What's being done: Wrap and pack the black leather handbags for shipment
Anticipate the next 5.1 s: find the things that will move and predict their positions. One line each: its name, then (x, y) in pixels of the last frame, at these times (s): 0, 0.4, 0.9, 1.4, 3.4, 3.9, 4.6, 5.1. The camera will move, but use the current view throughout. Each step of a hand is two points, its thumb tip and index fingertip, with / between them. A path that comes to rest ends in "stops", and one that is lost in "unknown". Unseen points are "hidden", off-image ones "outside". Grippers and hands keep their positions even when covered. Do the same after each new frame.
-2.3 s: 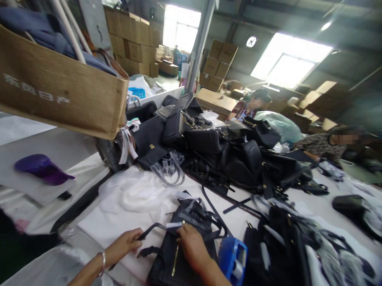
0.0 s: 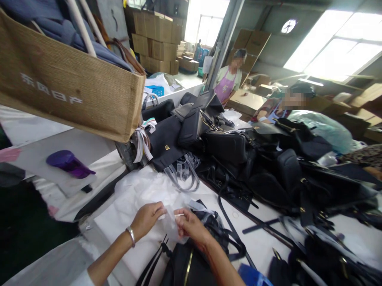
clear plastic strap sleeve: (171, 222) (160, 234) (165, 260) (164, 285) hidden hidden outside outside
left hand: (168, 209)/(163, 218) (146, 221)/(142, 229) (164, 269)/(168, 259) (168, 285)/(166, 278) unknown
right hand: (175, 218)/(174, 216) (178, 249)/(181, 252) (170, 267)/(170, 266) (175, 269)/outside outside unknown

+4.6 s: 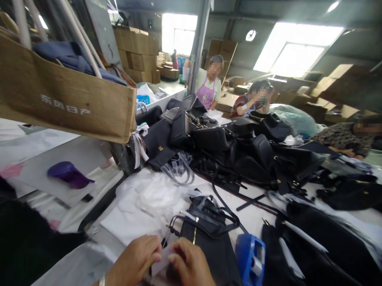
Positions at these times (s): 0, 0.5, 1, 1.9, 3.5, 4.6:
black leather handbag with gold zipper and straps: (208, 242) (208, 242) (208, 242) (198, 246) (199, 243) (202, 240)
clear plastic strap sleeve: (164, 258) (157, 261) (149, 232) (149, 240) (171, 227) (174, 234)
left hand: (162, 254)/(159, 260) (158, 261)/(156, 266) (133, 230)/(132, 238) (148, 233)/(150, 237) (175, 227)/(172, 235) (180, 241)/(174, 237)
right hand: (170, 258)/(168, 251) (161, 250)/(166, 260) (169, 222)/(170, 222) (192, 232)/(182, 227) (199, 228)/(196, 231) (199, 237)/(192, 235)

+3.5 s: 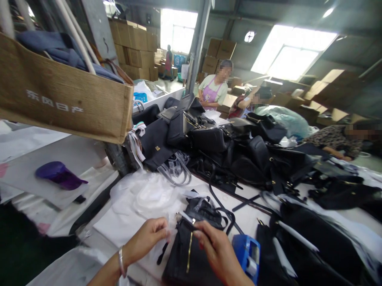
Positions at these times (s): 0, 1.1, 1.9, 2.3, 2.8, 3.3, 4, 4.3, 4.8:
black leather handbag with gold zipper and straps: (196, 246) (198, 243) (200, 246) (198, 245) (198, 246) (203, 238) (202, 243) (201, 244) (198, 245)
clear plastic strap sleeve: (168, 231) (171, 239) (179, 248) (162, 245) (157, 250) (165, 246) (158, 246) (159, 240) (162, 216)
left hand: (173, 231)/(169, 239) (177, 245)/(172, 241) (178, 252)/(177, 254) (164, 254)/(160, 261) (170, 251)/(163, 266) (175, 240)/(169, 259) (139, 230)/(140, 232) (162, 221)/(169, 215) (153, 198)/(152, 204)
right hand: (197, 232)/(194, 236) (196, 241)/(189, 240) (188, 250)/(184, 241) (197, 255)/(198, 259) (185, 260)/(180, 247) (170, 260)/(165, 231) (182, 240)/(175, 241) (176, 234)/(173, 237) (178, 209)/(176, 209)

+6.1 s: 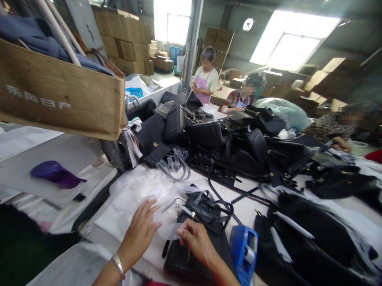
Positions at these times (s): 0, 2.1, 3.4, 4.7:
black leather handbag with gold zipper and straps: (198, 242) (199, 238) (200, 235) (199, 238)
clear plastic strap sleeve: (168, 225) hidden (154, 239) (157, 241)
right hand: (180, 230)/(182, 238) (174, 216)/(167, 210) (191, 223)/(192, 229) (191, 230)/(191, 235)

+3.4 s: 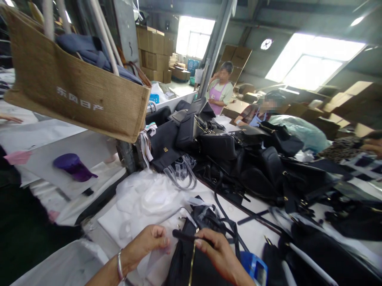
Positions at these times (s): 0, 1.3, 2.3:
clear plastic strap sleeve: (156, 252) (160, 254) (174, 256)
left hand: (172, 241)/(168, 247) (171, 248)/(166, 250) (181, 249)/(172, 259)
right hand: (197, 241)/(197, 248) (196, 249)/(196, 254) (186, 258)/(183, 254)

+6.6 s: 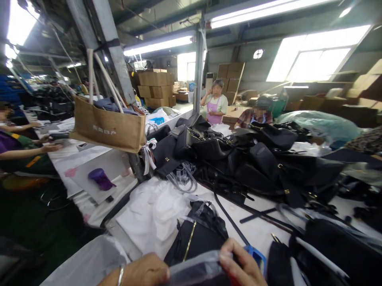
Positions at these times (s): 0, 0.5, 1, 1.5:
black leather handbag with gold zipper and straps: (198, 242) (204, 253) (201, 249) (202, 247)
clear plastic strap sleeve: (194, 269) outside outside (183, 281)
right hand: (222, 257)/(223, 265) (222, 261)/(224, 269) outside outside/(187, 278)

